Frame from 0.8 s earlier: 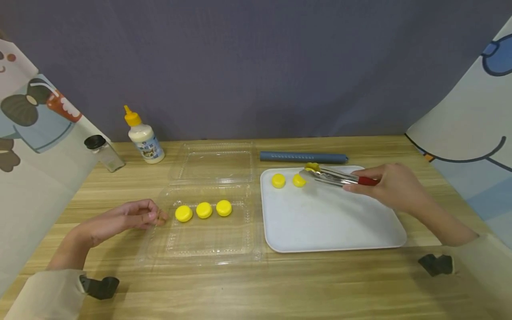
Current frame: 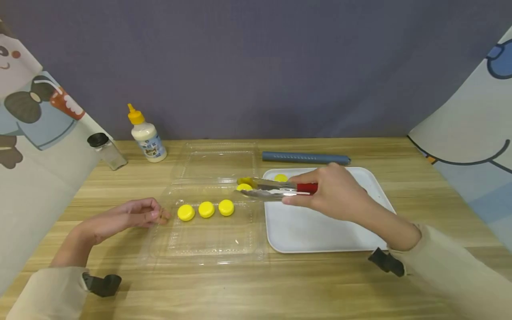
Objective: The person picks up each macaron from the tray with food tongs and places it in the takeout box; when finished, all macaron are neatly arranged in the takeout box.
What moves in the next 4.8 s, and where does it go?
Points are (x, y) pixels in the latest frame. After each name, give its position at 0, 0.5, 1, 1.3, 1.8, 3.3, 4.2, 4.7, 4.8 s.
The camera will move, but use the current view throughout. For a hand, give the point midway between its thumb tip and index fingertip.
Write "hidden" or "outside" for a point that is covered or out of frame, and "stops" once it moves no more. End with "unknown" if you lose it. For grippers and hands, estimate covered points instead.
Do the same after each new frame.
metal tongs with red handle: (294, 189) (249, 210) (225, 221) (221, 222) (219, 221) (309, 187) (346, 183) stops
yellow macaron: (244, 188) (201, 216) (182, 230) (180, 230) (179, 234) stops
right hand: (288, 196) (240, 215) (220, 232) (214, 231) (210, 228) (302, 189) (342, 184) (338, 189) (338, 189)

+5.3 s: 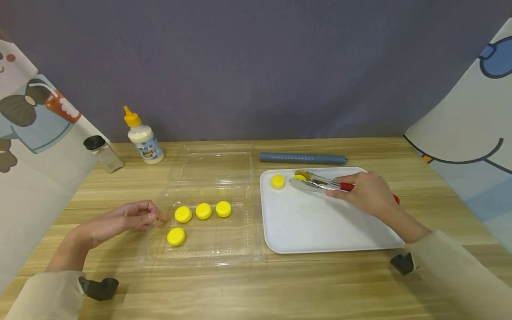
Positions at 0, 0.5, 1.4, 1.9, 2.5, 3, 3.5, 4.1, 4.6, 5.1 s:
metal tongs with red handle: (340, 186) (342, 181) (305, 187) (266, 205) (244, 215) (239, 219) (239, 215) (268, 195) (304, 181) (321, 177)
yellow macaron: (299, 180) (299, 173) (255, 185) (219, 210) (202, 226) (200, 232) stops
right hand: (334, 189) (336, 184) (296, 191) (258, 210) (233, 223) (229, 228) (228, 221) (261, 197) (296, 181) (317, 179)

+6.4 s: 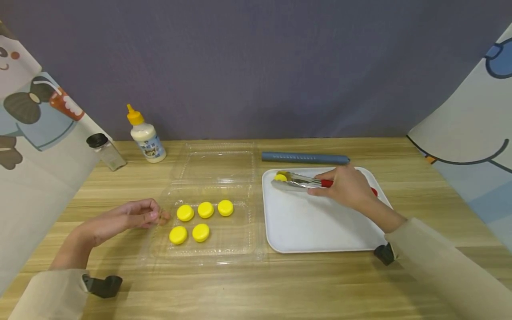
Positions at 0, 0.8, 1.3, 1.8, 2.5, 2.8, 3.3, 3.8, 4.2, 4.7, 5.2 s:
metal tongs with red handle: (321, 183) (323, 180) (312, 180) (285, 201) (269, 214) (266, 215) (265, 217) (268, 216) (277, 208) (304, 196) (346, 189)
yellow macaron: (280, 179) (280, 174) (263, 178) (239, 203) (226, 225) (225, 227) (223, 230) stops
right hand: (316, 186) (318, 183) (303, 184) (277, 206) (259, 222) (258, 224) (257, 226) (258, 222) (270, 208) (298, 196) (340, 183)

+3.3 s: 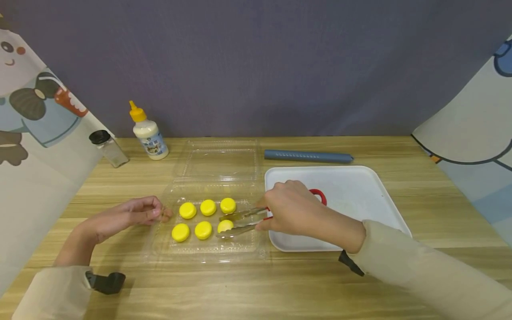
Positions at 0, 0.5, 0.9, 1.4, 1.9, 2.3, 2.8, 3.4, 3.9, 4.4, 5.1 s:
metal tongs with red handle: (268, 215) (271, 214) (280, 206) (309, 195) (351, 188) (385, 182) (416, 190) (420, 198) (418, 201) stops
right hand: (260, 224) (261, 220) (273, 207) (301, 194) (343, 182) (382, 175) (419, 187) (423, 202) (422, 204) (422, 202) (424, 194)

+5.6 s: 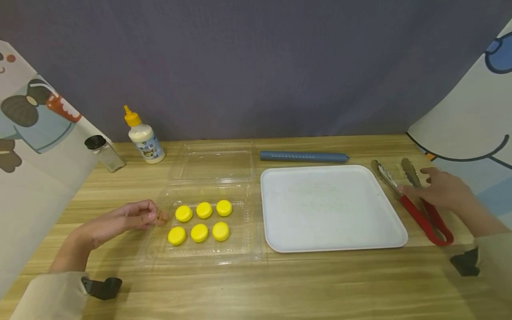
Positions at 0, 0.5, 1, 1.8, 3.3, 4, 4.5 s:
right hand: (419, 180) (360, 163) (293, 169) (257, 169) (257, 174) (258, 174) (258, 163)

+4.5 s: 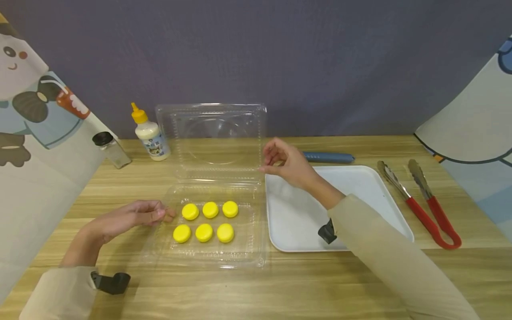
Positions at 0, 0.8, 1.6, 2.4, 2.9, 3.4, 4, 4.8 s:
left hand: (168, 215) (168, 215) (170, 214) (166, 210) (156, 196) unknown
right hand: (263, 162) (262, 138) (259, 124) (266, 149) (270, 212) (272, 240) (275, 246) (268, 257)

